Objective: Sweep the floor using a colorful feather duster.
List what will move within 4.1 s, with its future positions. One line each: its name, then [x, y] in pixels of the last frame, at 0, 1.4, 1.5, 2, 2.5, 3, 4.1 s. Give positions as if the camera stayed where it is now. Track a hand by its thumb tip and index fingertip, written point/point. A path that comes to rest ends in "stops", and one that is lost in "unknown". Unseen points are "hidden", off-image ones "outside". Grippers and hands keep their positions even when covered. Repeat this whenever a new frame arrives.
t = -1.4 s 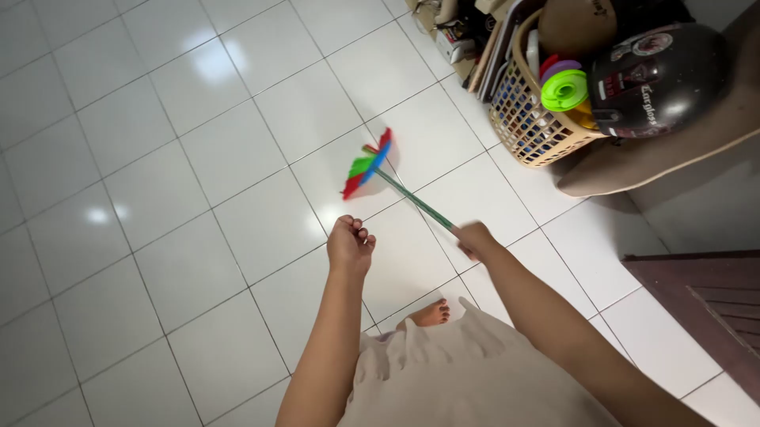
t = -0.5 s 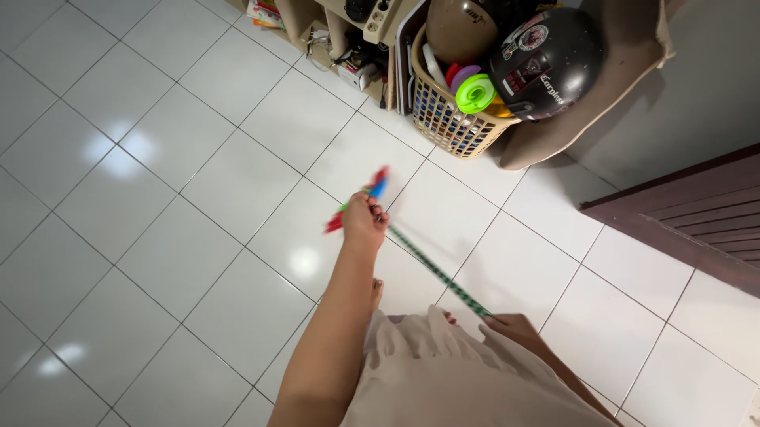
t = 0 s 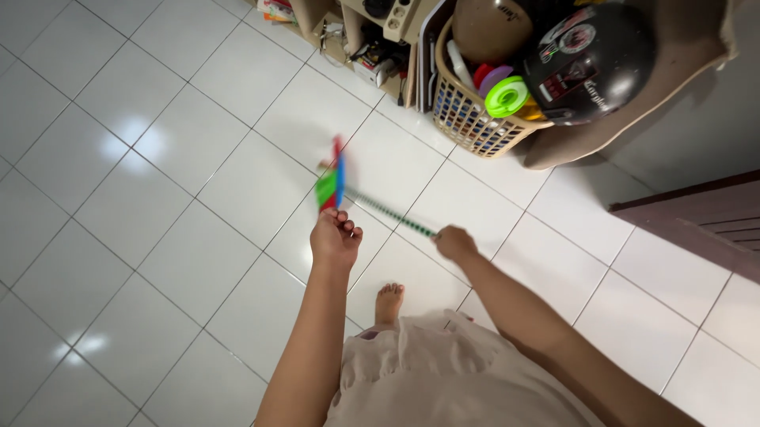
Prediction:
colorful broom with green handle: [354, 195] [465, 199] [494, 214] [517, 209] [585, 266] [521, 233] [499, 247]
left hand: [336, 214]/[335, 214] [437, 208]/[437, 206] [446, 210]/[446, 208] [485, 223]/[486, 221] [485, 230]/[488, 227] [502, 234]/[502, 233] [499, 238]/[501, 237]
right hand: [430, 238]/[439, 244] [520, 292]/[519, 308] [543, 314]/[542, 330] [563, 325]/[560, 343] [609, 363]/[610, 383] [566, 355]/[559, 360] [559, 366]/[554, 370]

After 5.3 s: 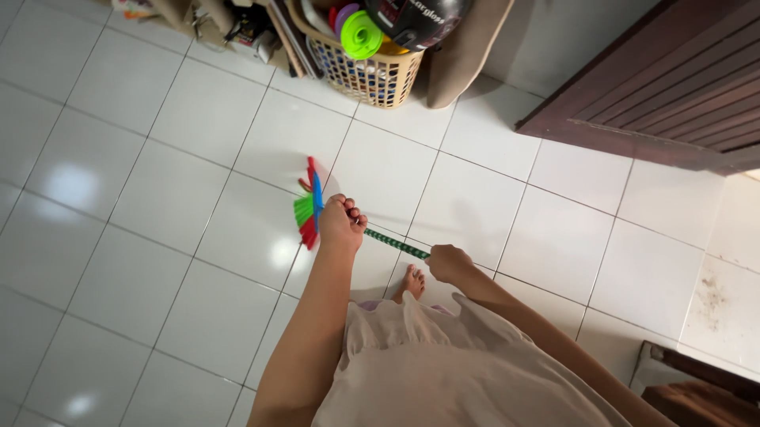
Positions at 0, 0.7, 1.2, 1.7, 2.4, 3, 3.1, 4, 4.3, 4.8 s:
colorful broom with green handle: [368, 232] [388, 192] [290, 299] [364, 244] [308, 309] [480, 261] [488, 254] [505, 286] [486, 256] [425, 273]
left hand: [343, 200]/[342, 199] [294, 231]/[292, 232] [240, 277]/[237, 280] [236, 282]/[233, 285] [255, 290]/[253, 297] [316, 291]/[314, 295] [320, 288]/[319, 290] [369, 287]/[365, 287] [373, 290]/[368, 289] [361, 292]/[357, 292]
right hand: [427, 262]/[438, 266] [481, 262]/[494, 277] [339, 304]/[352, 306] [457, 305]/[469, 311] [384, 348]/[397, 353] [553, 340]/[568, 351] [557, 341]/[565, 353] [573, 389]/[581, 392] [553, 380]/[555, 388] [511, 360]/[516, 362]

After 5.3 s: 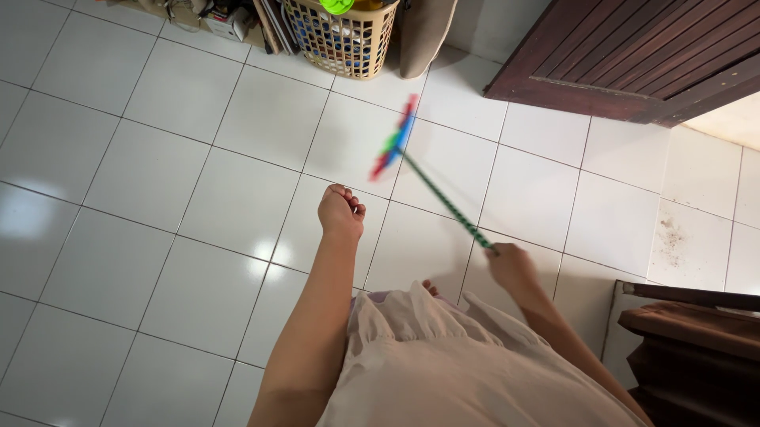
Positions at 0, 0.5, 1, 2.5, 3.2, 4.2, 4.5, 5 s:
colorful broom with green handle: [407, 158] [354, 227] [452, 163] [293, 232] [217, 147] [361, 98] [372, 63] [391, 87]
left hand: [344, 196]/[340, 193] [320, 198]/[318, 200] [313, 203]/[308, 199] [238, 199]/[233, 205] [170, 166]/[163, 165] [266, 47]/[260, 42] [281, 30]/[275, 23] [271, 28]/[264, 21]
right hand: [487, 249]/[490, 257] [452, 271]/[458, 276] [509, 234]/[518, 243] [380, 257]/[392, 268] [312, 156]/[326, 163] [434, 169]/[443, 181] [422, 152]/[423, 171] [439, 161]/[442, 177]

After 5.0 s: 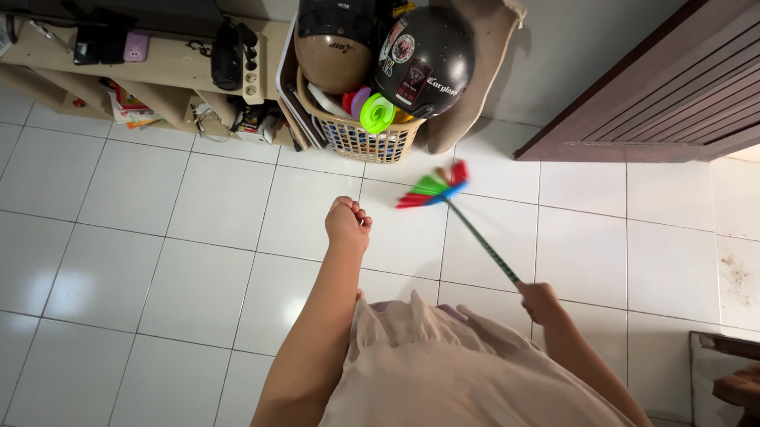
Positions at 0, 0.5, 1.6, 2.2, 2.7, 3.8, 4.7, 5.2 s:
colorful broom with green handle: [452, 206] [444, 191] [366, 248] [292, 257] [300, 190] [213, 199] [275, 183] [317, 196]
left hand: [352, 206]/[348, 205] [358, 210]/[354, 208] [341, 210]/[337, 210] [250, 231]/[244, 230] [257, 208]/[250, 207] [182, 264]/[172, 263] [280, 204]/[274, 199] [294, 213]/[287, 212]
right hand: [517, 281]/[526, 300] [505, 277]/[507, 286] [450, 288]/[451, 294] [354, 258]/[362, 257] [391, 239]/[402, 253] [295, 215]/[307, 219] [379, 259]/[384, 269] [400, 255]/[406, 269]

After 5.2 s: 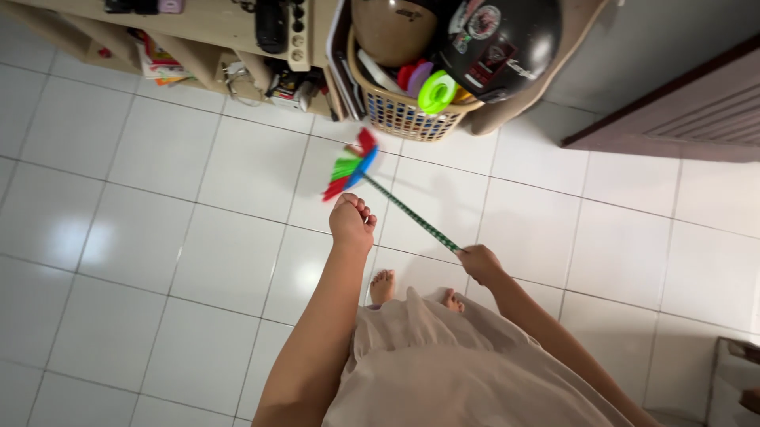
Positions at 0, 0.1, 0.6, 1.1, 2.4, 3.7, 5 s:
colorful broom with green handle: [372, 181] [401, 184] [367, 208] [464, 208] [575, 210] [422, 250] [330, 359]
left hand: [358, 205]/[353, 203] [369, 202]/[365, 202] [416, 211]/[414, 207] [423, 219]/[421, 218] [460, 225]/[461, 221] [459, 253]/[457, 256] [353, 386]/[352, 394]
right hand: [456, 251]/[461, 266] [482, 267]/[483, 283] [477, 293]/[480, 300] [531, 292]/[534, 307] [604, 313]/[603, 320] [567, 333]/[562, 335] [467, 384]/[463, 372]

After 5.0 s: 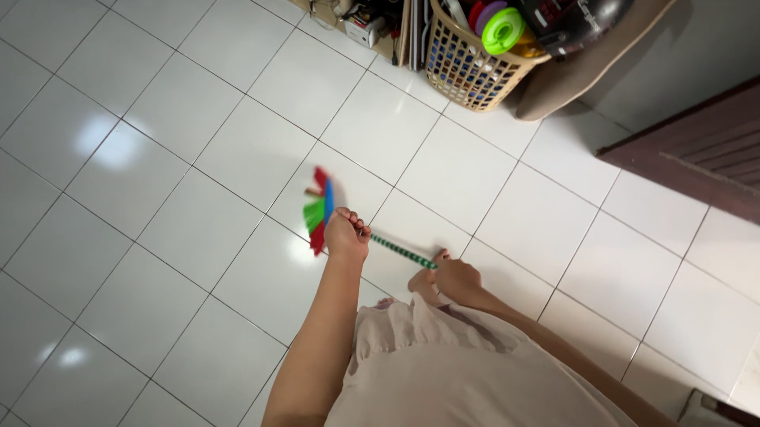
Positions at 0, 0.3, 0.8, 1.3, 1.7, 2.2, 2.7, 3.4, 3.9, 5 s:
colorful broom with green handle: [329, 213] [370, 219] [475, 249] [556, 233] [458, 297] [574, 267] [484, 300] [561, 244] [393, 326] outside
left hand: [348, 216]/[346, 216] [363, 236]/[360, 239] [437, 241]/[436, 241] [471, 265]/[472, 263] [466, 263]/[466, 265] [485, 269]/[485, 268] [491, 280]/[491, 281] [521, 295]/[523, 296] [426, 332]/[428, 336] outside
right hand: [444, 277]/[443, 270] [447, 291]/[455, 287] [555, 341]/[563, 352] [626, 359]/[625, 367] [548, 365]/[551, 366] [652, 377]/[651, 383] [571, 363]/[572, 367] [657, 386]/[653, 384] [536, 370]/[536, 368] outside

